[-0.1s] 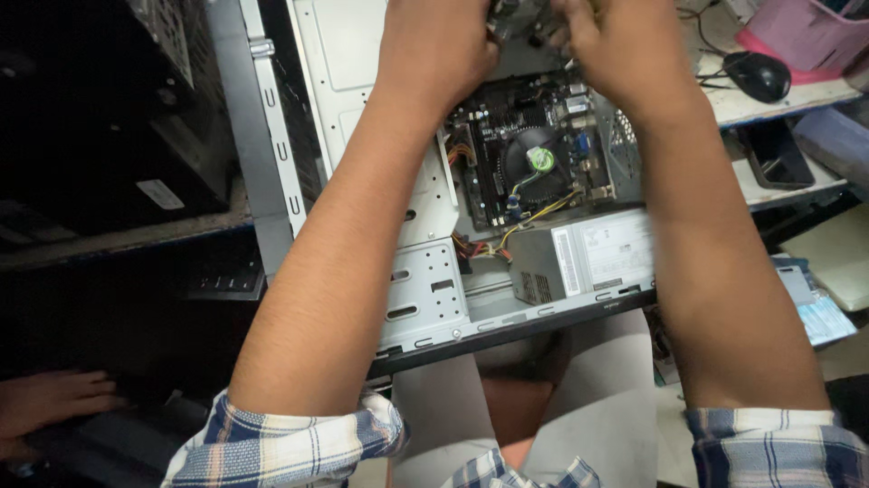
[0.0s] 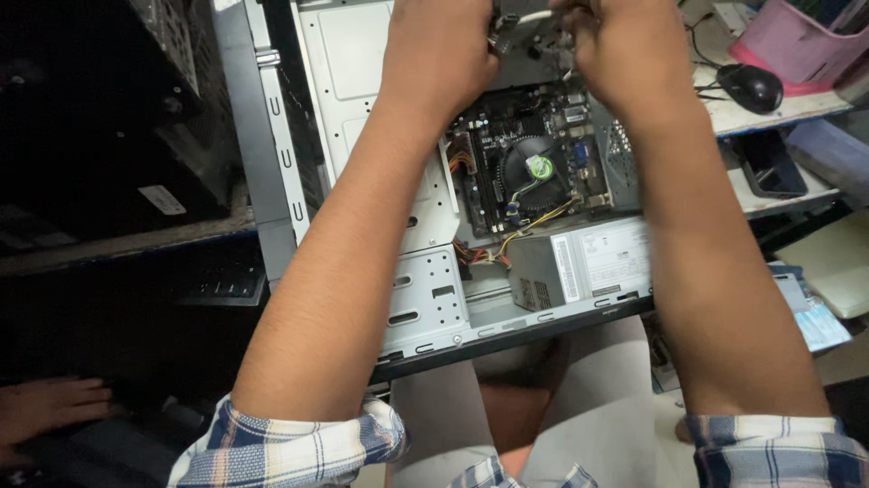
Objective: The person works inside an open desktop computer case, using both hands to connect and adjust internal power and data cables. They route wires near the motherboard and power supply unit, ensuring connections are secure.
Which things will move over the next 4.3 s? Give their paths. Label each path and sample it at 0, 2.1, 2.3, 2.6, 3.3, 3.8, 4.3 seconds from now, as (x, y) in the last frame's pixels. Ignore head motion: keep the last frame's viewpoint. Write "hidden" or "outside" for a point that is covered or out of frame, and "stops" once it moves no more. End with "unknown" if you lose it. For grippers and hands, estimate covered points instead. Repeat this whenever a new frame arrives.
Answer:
bundle of black and white internal cables: (527, 20) hidden (532, 43) (523, 40) (526, 35) (522, 35) (525, 19)

